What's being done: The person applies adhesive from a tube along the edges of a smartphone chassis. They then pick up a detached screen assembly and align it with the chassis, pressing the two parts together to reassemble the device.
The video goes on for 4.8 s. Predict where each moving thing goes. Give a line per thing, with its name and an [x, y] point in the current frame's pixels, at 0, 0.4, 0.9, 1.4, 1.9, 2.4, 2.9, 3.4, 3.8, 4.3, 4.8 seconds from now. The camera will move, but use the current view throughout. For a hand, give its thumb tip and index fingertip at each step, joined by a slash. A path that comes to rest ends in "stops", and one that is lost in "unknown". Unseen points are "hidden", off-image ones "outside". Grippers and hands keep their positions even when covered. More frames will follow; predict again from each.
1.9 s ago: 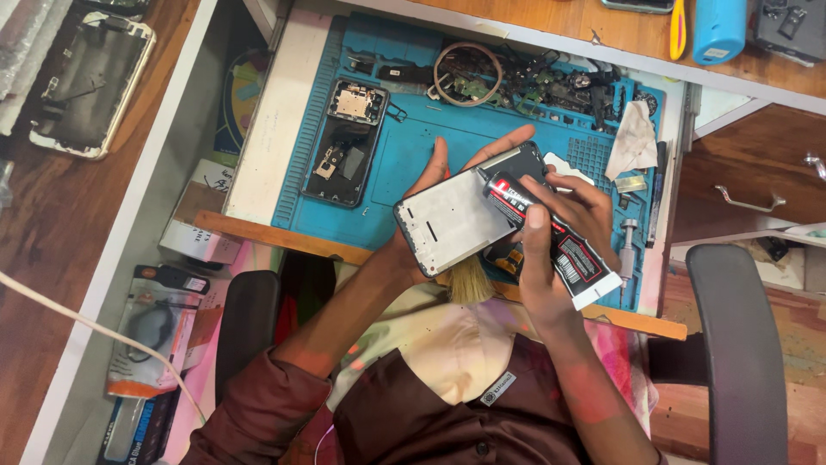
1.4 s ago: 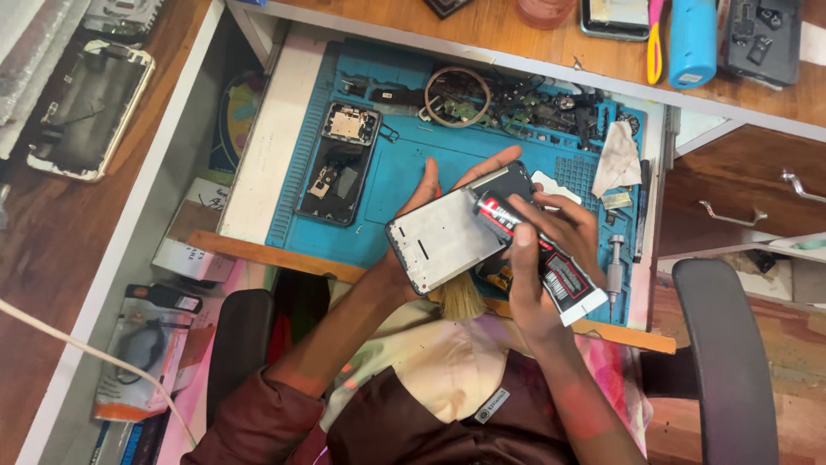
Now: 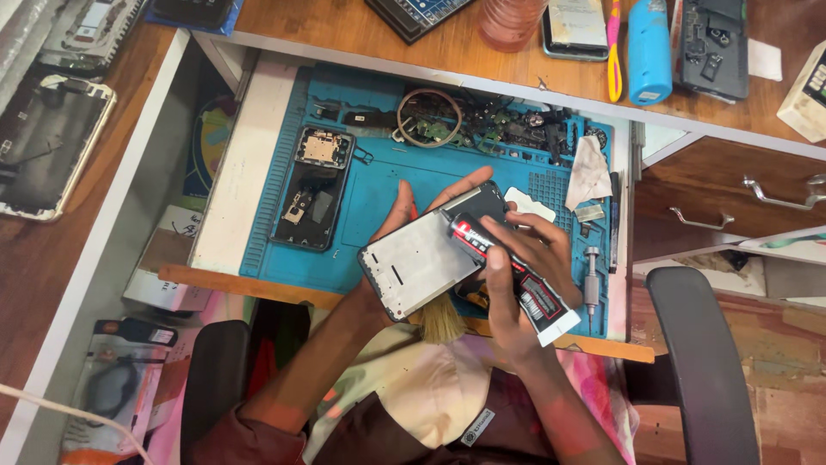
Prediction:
black and red adhesive tube: [516, 276] [520, 271] [514, 274] [528, 267] [518, 269] [518, 268] [527, 263] [517, 270] [518, 270] [517, 270] [530, 263]
right hand: [492, 247]/[489, 221] [500, 246]/[494, 219] [489, 244]/[489, 217] [508, 241]/[501, 214] [497, 240]/[493, 213] [499, 242]/[497, 216] [509, 237]/[507, 211] [493, 240]/[494, 213] [496, 243]/[496, 217] [496, 246]/[492, 219] [512, 236]/[508, 211]

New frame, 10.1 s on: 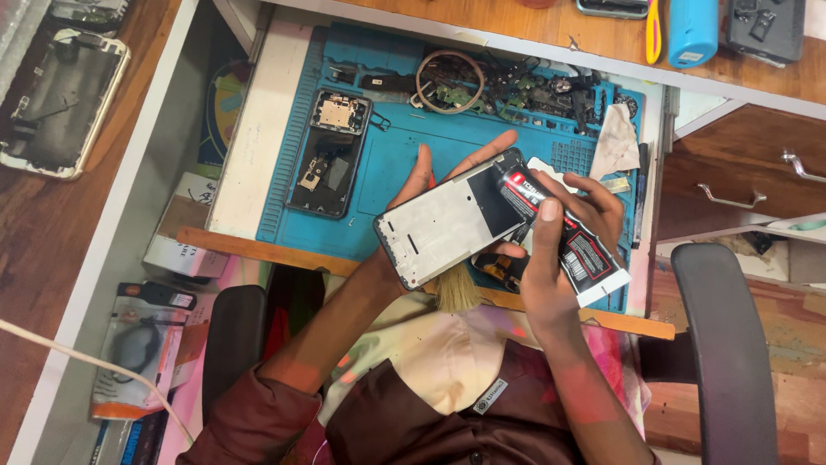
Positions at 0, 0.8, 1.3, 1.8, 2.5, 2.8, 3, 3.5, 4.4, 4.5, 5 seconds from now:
black and red adhesive tube: [564, 235] [561, 235] [593, 228] [571, 233] [563, 234] [564, 234] [558, 237] [570, 231] stops
right hand: [546, 202]/[538, 176] [540, 205]/[535, 178] [578, 197]/[565, 174] [550, 202]/[546, 178] [543, 202]/[537, 177] [543, 202]/[539, 178] [536, 204]/[532, 181] [548, 198]/[546, 174] stops

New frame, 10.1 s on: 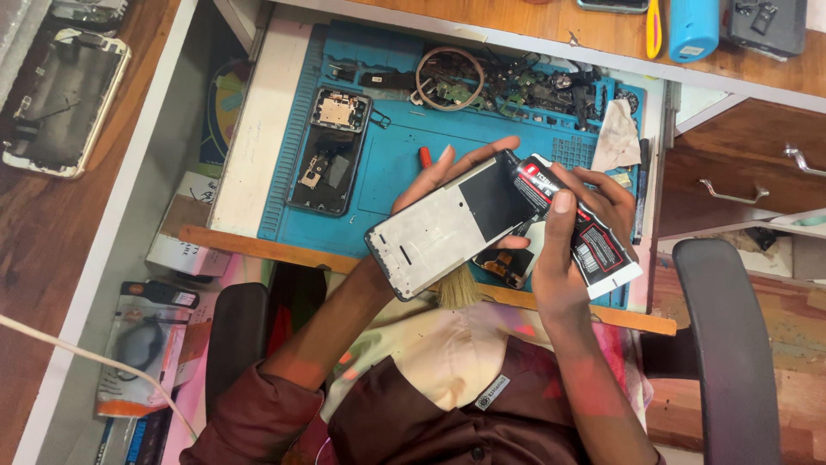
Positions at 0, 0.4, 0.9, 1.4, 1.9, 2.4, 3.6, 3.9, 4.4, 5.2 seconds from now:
silver and black smartphone chassis: [449, 225] [449, 226] [450, 225] [460, 240] [457, 241] [462, 238] stops
black and red adhesive tube: [578, 229] [577, 229] [580, 229] [604, 231] [600, 230] [541, 217] [521, 226] [518, 227] [526, 227] [528, 230]
left hand: [443, 146]/[515, 143] [446, 146]/[514, 142] [446, 148]/[515, 145] [469, 179]/[464, 145] [415, 140]/[476, 124] [413, 139]/[492, 146] [425, 142]/[495, 149] stops
right hand: [558, 195]/[557, 171] [556, 197]/[556, 172] [561, 195]/[560, 170] [596, 203]/[583, 176] [589, 201]/[578, 173] [519, 186]/[513, 162] [498, 194]/[498, 167] [494, 197]/[494, 171] [504, 195]/[504, 169] [504, 198]/[501, 171]

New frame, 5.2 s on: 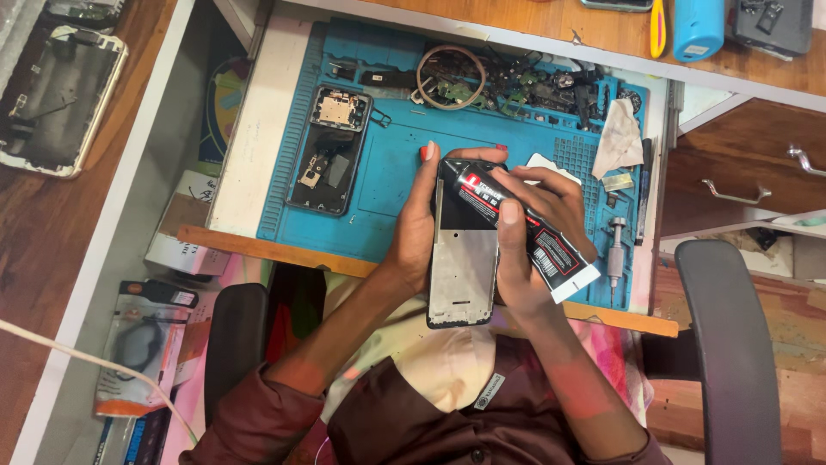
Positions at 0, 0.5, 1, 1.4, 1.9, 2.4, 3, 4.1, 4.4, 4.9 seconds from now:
right hand: [504, 201]/[501, 174] [500, 199]/[499, 174] [499, 200]/[498, 175] [501, 199]/[500, 173] [506, 198]/[505, 173] [512, 198]/[508, 175] [512, 198]/[509, 174] [517, 194]/[513, 173] stops

